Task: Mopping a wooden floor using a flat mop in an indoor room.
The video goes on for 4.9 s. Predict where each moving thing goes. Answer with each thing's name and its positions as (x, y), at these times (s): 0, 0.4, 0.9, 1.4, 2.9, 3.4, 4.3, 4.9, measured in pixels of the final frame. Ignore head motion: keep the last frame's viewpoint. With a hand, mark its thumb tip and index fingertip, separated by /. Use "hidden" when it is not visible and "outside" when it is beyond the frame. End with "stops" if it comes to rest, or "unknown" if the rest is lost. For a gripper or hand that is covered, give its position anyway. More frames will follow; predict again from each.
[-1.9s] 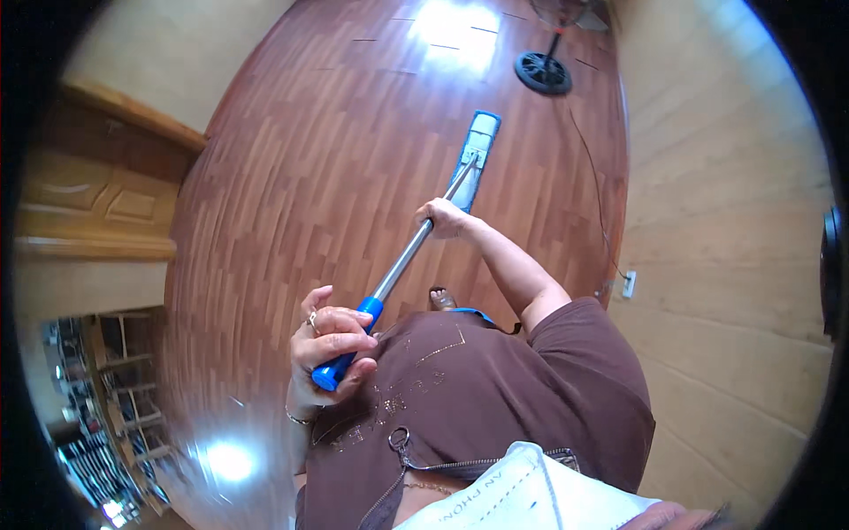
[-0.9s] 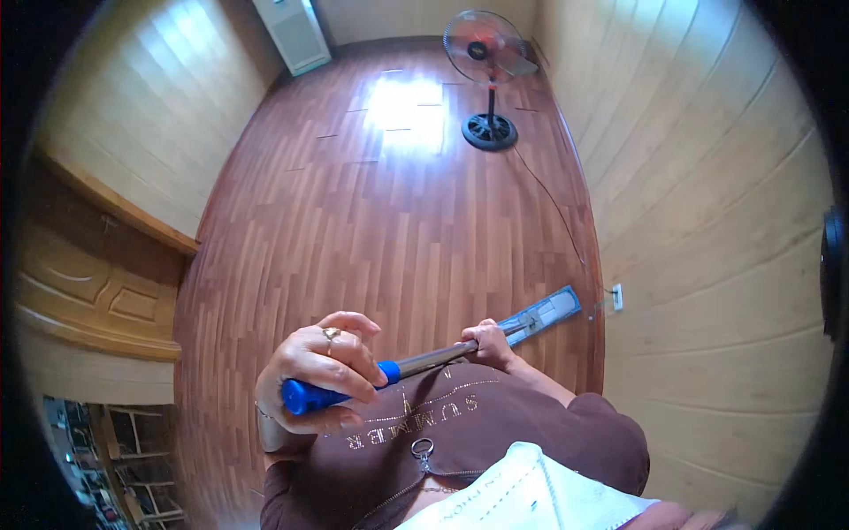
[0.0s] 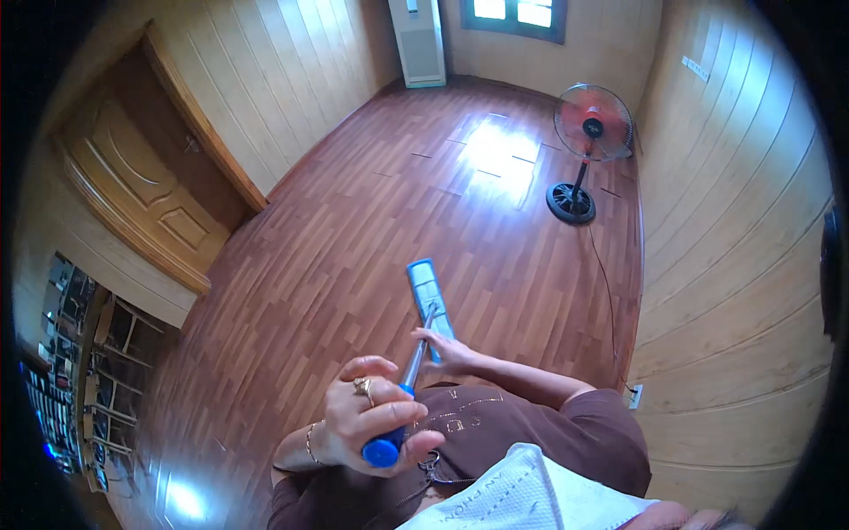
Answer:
blue flat mop with metal handle: (421, 350) (386, 359) (357, 336) (342, 328) (315, 359) (314, 382) (327, 388) (325, 387)
left hand: (435, 438)/(421, 414) (359, 452)/(337, 421) (178, 401)/(196, 371) (155, 379)/(176, 353) (154, 488)/(169, 434) outside/(176, 490) outside/(200, 510) outside/(215, 509)
right hand: (427, 366)/(419, 337) (504, 433)/(499, 431) (502, 463)/(504, 459) (490, 446)/(494, 438) (474, 453)/(471, 449) (475, 474)/(471, 469) (475, 468)/(465, 462) (463, 446)/(466, 448)

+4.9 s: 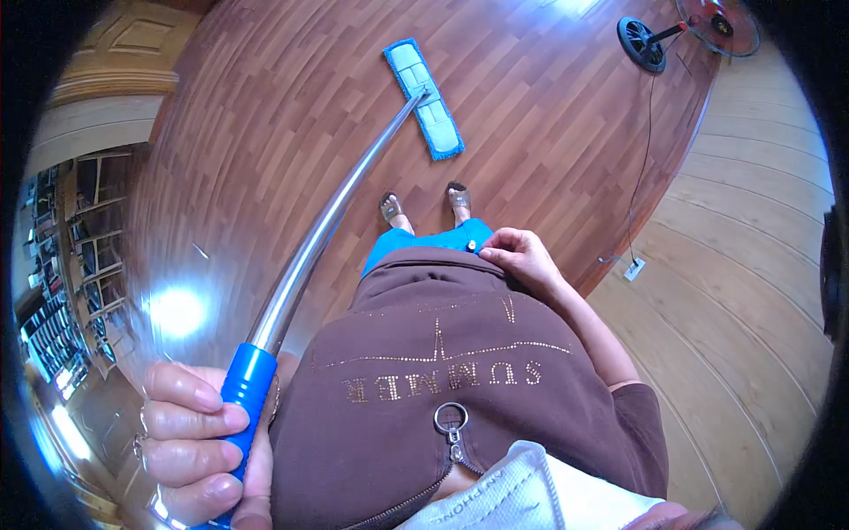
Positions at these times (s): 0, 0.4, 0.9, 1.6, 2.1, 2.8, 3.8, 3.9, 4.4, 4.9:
blue flat mop with metal handle: (341, 196) (342, 205) (342, 211) (340, 209) (344, 206) (346, 211) (347, 226) (399, 155) (524, 146) (501, 155)
left hand: outside/(232, 493) outside/(244, 491) outside/(246, 493) outside/(249, 493) outside/(252, 481) outside/(258, 484) (338, 505)/(296, 432) (414, 349)/(367, 272) (507, 135)/(488, 123) (483, 143)/(480, 144)
right hand: (482, 253)/(484, 255) (478, 249)/(478, 247) (479, 258)/(484, 250) (476, 245)/(478, 241) (488, 249)/(488, 245) (495, 223)/(503, 225) (534, 192)/(535, 190) (552, 180)/(554, 123) (623, 300)/(670, 295) (709, 301)/(712, 293)

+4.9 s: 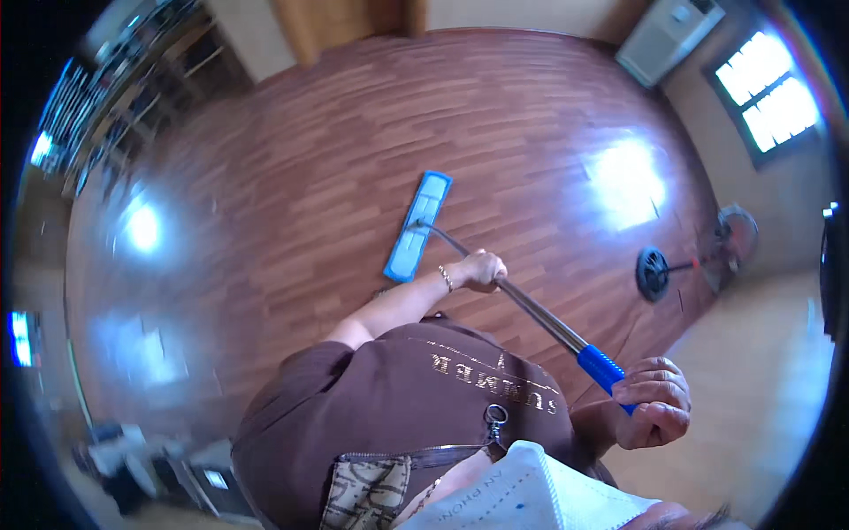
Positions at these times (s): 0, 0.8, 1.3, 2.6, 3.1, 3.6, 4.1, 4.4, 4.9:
blue flat mop with metal handle: (509, 289) (360, 344) (334, 360) (508, 280) (367, 229) (284, 290) (293, 329) (328, 282) (453, 263)
left hand: (493, 285)/(490, 284) (359, 330)/(351, 342) (338, 354)/(333, 365) (505, 290)/(507, 285) (377, 233)/(372, 232) (296, 291)/(290, 292) (307, 336)/(304, 341) (343, 293)/(334, 295) (448, 263)/(446, 258)
right hand: (638, 412)/(641, 404) (457, 363)/(432, 359) (393, 340)/(367, 349) (575, 456)/(589, 408) (432, 308)/(429, 286) (332, 309)/(332, 306) (326, 294)/(326, 296) (395, 273)/(394, 273) (502, 397)/(513, 369)

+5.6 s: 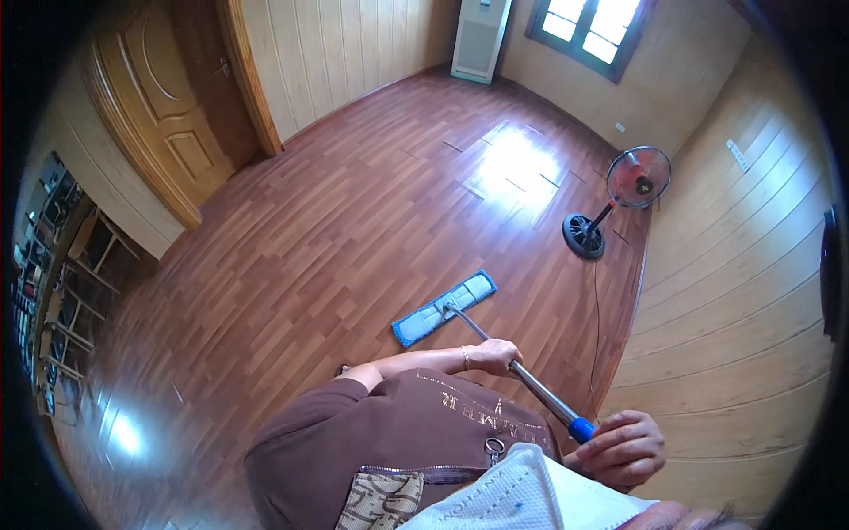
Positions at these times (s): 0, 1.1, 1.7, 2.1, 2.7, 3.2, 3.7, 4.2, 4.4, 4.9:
blue flat mop with metal handle: (519, 370) (297, 323) (282, 344) (316, 292) (275, 266) (324, 262) (398, 245) (352, 254) (326, 270) (277, 374)
left hand: (510, 376)/(507, 368) (303, 330)/(294, 336) (290, 357)/(286, 362) (323, 306)/(315, 301) (241, 304)/(200, 263) (281, 309)/(263, 285) (361, 271)/(357, 254) (330, 286)/(319, 271) (323, 309)/(304, 296) (330, 417)/(308, 365)
right hand: (590, 502)/(605, 476) (324, 326)/(320, 316) (290, 298)/(288, 298) (276, 292)/(292, 263) (286, 307)/(285, 297) (335, 299)/(333, 293) (397, 263)/(405, 260) (356, 275)/(367, 268) (334, 289)/(340, 280) (295, 390)/(292, 388)

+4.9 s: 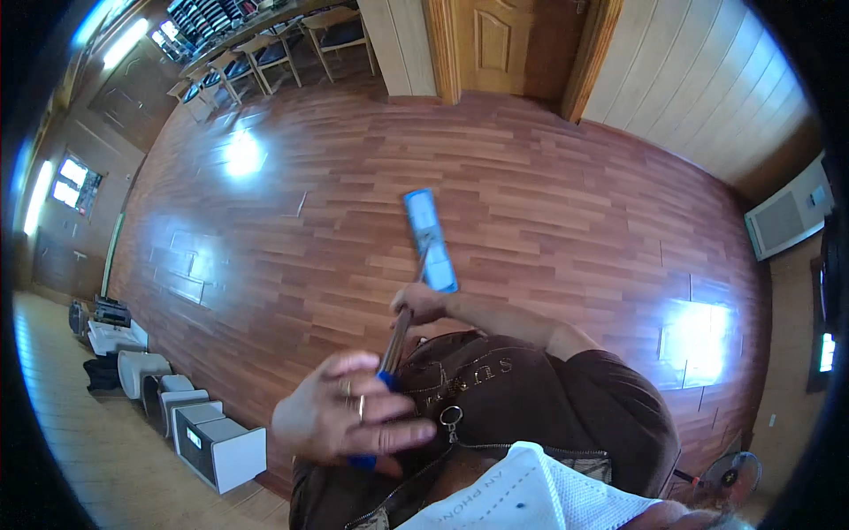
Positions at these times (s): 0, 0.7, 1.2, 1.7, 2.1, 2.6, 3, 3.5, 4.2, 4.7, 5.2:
blue flat mop with metal handle: (402, 325) (355, 352) (366, 343) (374, 356) (369, 360) (379, 349) (384, 351) (383, 360) (370, 362) (370, 319) (491, 223)
left hand: (400, 456)/(431, 426) (303, 440)/(301, 426) (279, 435)/(263, 429) (267, 456)/(250, 466) (251, 472)/(248, 495) (281, 528)/(296, 528) outside outside (385, 480)/(382, 468) (355, 465)/(323, 451) (449, 270)/(432, 252)
right hand: (401, 320)/(400, 314) (354, 363)/(356, 357) (364, 355)/(369, 346) (380, 354)/(377, 354) (376, 362)/(375, 357) (382, 356)/(380, 350) (390, 353)/(385, 350) (381, 365)/(386, 355) (380, 368)/(384, 361) (380, 332)/(376, 330) (483, 242)/(482, 237)

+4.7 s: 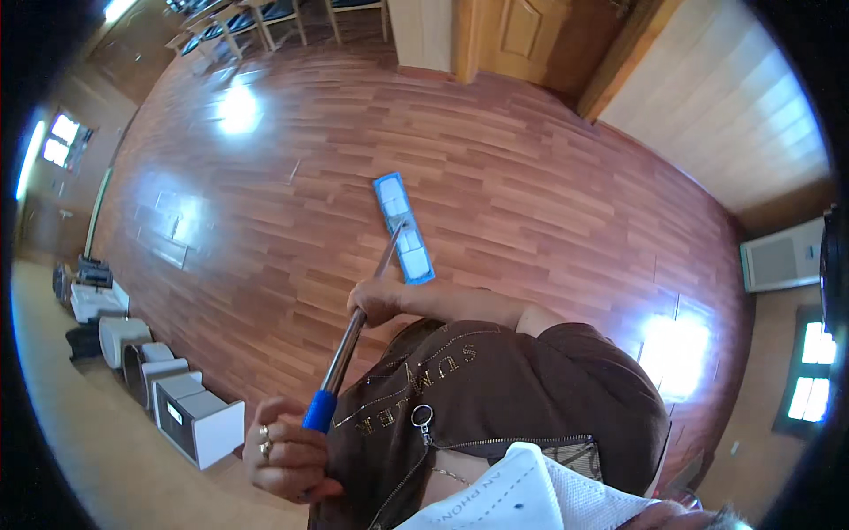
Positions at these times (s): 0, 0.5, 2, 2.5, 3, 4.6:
blue flat mop with metal handle: (357, 322) (491, 223) (484, 223) (366, 310) (333, 349) (538, 230)
left hand: (351, 493)/(320, 482) (452, 297)/(434, 273) (491, 289)/(484, 284) (436, 386)/(421, 395) (418, 427)/(375, 432) (502, 241)/(496, 234)
right hand: (365, 324)/(360, 322) (477, 233)/(476, 228) (459, 221)/(471, 211) (356, 323)/(362, 304) (337, 355)/(341, 346) (537, 240)/(540, 236)

